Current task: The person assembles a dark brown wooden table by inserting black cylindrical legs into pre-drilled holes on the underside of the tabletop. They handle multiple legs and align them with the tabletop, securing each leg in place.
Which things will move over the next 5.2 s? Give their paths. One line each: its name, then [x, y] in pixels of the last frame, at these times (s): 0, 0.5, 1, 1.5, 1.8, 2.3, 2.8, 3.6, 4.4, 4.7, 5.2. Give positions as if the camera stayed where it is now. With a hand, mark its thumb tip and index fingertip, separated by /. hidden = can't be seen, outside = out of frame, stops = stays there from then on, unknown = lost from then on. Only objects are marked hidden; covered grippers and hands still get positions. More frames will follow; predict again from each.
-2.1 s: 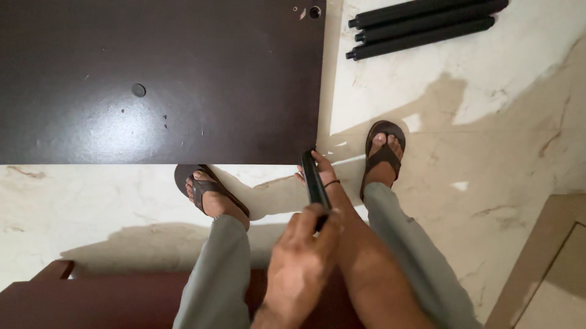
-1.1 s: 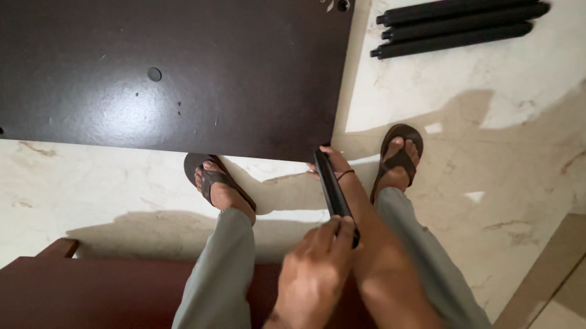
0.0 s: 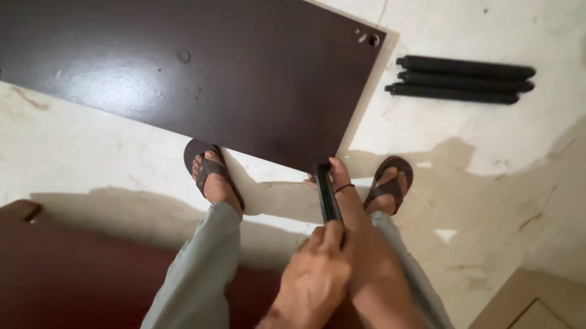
long black table leg: [329, 203] [324, 204] [328, 204] [328, 201] [330, 201] [332, 205] [333, 207] [350, 200] stops
long black table leg: [452, 94] [452, 94] [452, 94] [452, 94] [452, 94] [452, 94] [452, 94] [452, 94] [452, 94] [442, 102] [430, 98]
left hand: [340, 262]/[342, 243] [342, 263]/[339, 245] [364, 259]/[337, 214] [336, 216]/[331, 211] [349, 223]/[325, 215] [342, 220]/[334, 215] [348, 227]/[321, 214] [366, 208]/[363, 208] [448, 144]/[440, 136] [436, 99]/[418, 89] [438, 80]/[428, 80]
right hand: [329, 157]/[317, 167] [336, 155]/[320, 160] [330, 159]/[318, 172] [325, 165]/[326, 166] [323, 166]/[325, 169] [326, 162]/[322, 170] [325, 157]/[324, 169] [373, 203]/[357, 199] [436, 117]/[424, 117] [463, 92]/[450, 92] [491, 108]/[479, 79]

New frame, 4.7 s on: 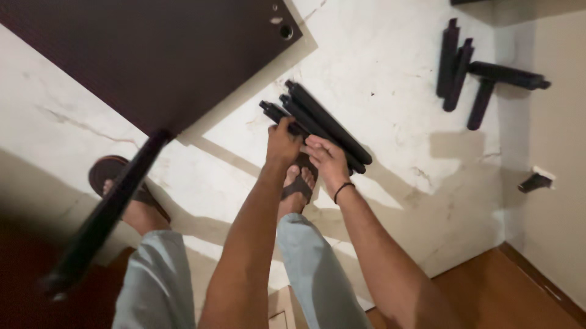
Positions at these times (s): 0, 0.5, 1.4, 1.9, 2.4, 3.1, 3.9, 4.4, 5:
long black table leg: [305, 140] [284, 136] [295, 108] [318, 70] [317, 40] [321, 34] [342, 11] [326, 25] [310, 51]
left hand: [297, 137]/[290, 117] [285, 129]/[278, 123] [302, 189]/[275, 155] [389, 105]/[338, 96] [425, 15]/outside [378, 45]/[335, 22] [429, 38]/outside [392, 60]/[367, 9] [343, 114]/[296, 77]
right hand: [315, 146]/[309, 139] [314, 177]/[323, 147] [293, 105]/[287, 106] [325, 68]/[301, 79] [325, 60]/[304, 61] [336, 88]/[312, 36] [377, 73]/[339, 2] [376, 72]/[326, 2] [370, 108]/[327, 74]

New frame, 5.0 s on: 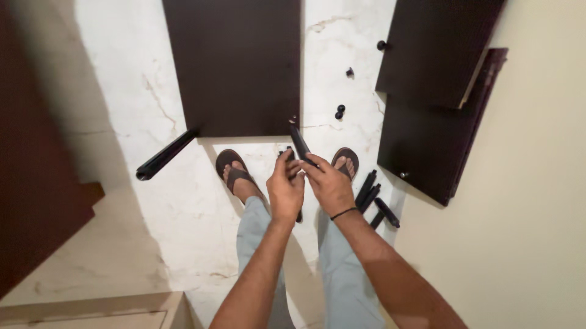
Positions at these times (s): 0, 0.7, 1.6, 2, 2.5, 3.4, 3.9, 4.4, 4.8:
long black table leg: [301, 149] [283, 153] [281, 155] [277, 156] [273, 160] [283, 151] [286, 150] stops
left hand: [300, 173]/[293, 155] [300, 180]/[293, 168] [289, 172]/[290, 156] [294, 178]/[287, 158] [279, 175]/[280, 158] [291, 170]/[286, 165] [283, 162]/[273, 160] [282, 164]/[281, 151] [287, 163]/[283, 157]
right hand: [307, 175]/[302, 160] [287, 155]/[308, 167] [285, 173]/[292, 165] [282, 161]/[305, 170] [271, 174]/[292, 173] [299, 170]/[288, 168] [297, 169]/[282, 167] [303, 169]/[290, 166] [299, 176]/[288, 172]

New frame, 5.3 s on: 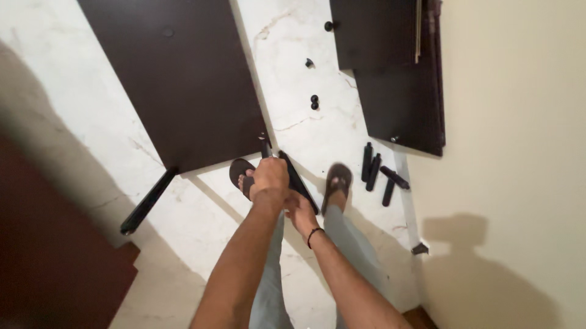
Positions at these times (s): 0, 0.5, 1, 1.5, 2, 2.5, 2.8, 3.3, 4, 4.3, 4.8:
left hand: [277, 176]/[276, 177] [275, 170]/[274, 171] [270, 173]/[270, 175] [279, 168]/[271, 170] [268, 168]/[265, 162] [279, 175]/[274, 173] [276, 172]/[267, 172] [278, 178]/[271, 167] [271, 183]/[267, 169] [255, 180]/[261, 176] [259, 179]/[263, 173]
right hand: [286, 201]/[282, 194] [281, 205]/[280, 195] [279, 205]/[277, 196] [282, 196]/[282, 190] [277, 193]/[278, 191] [285, 185]/[284, 179] [288, 175]/[282, 170] [285, 177]/[279, 170] [277, 194]/[268, 174] [269, 177]/[275, 172] [266, 179]/[276, 176]

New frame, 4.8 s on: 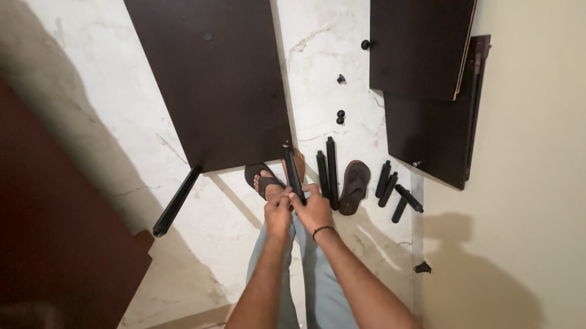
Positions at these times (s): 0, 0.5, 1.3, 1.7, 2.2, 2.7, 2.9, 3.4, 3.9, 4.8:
left hand: [286, 192]/[290, 186] [297, 189]/[294, 186] [297, 185]/[293, 188] [300, 184]/[298, 189] [297, 185]/[288, 185] [297, 187]/[289, 185] [295, 182]/[292, 182] [300, 186]/[287, 180] [302, 190]/[295, 186] [307, 188]/[289, 178]
right hand: [294, 195]/[303, 192] [303, 193]/[297, 206] [308, 188]/[298, 210] [301, 189]/[297, 209] [296, 194]/[297, 213] [298, 195]/[293, 214] [304, 190]/[296, 208] [307, 194]/[299, 208] [312, 193]/[310, 202] [318, 195]/[313, 200]

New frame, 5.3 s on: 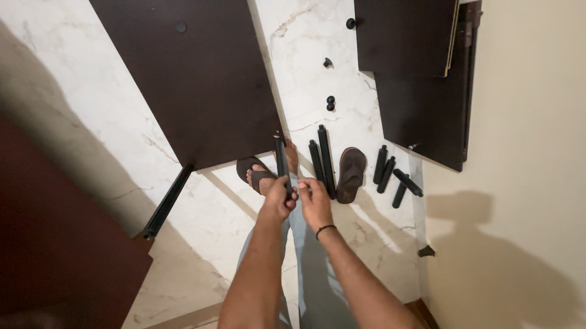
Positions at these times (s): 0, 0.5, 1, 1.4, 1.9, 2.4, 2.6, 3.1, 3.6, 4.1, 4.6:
pair of long black table legs: [322, 165] [322, 165] [322, 165] [322, 165] [322, 165] [322, 165] [322, 165] [322, 165] [326, 154] [310, 121] [343, 171]
left hand: [291, 174]/[293, 179] [274, 170]/[253, 167] [303, 183]/[274, 175] [289, 180]/[283, 173] [290, 180]/[282, 169] [285, 176]/[278, 169] [276, 190]/[289, 181] [331, 147]/[320, 144] [334, 143]/[313, 139] [321, 122]/[294, 106] [344, 154]/[300, 145]
right hand: [302, 183]/[300, 182] [306, 186]/[303, 191] [308, 187]/[304, 191] [292, 196]/[291, 183] [295, 198]/[289, 185] [295, 199]/[290, 185] [313, 182]/[310, 165] [341, 133]/[335, 128] [338, 130]/[335, 125] [340, 120]/[338, 115] [340, 159]/[339, 141]

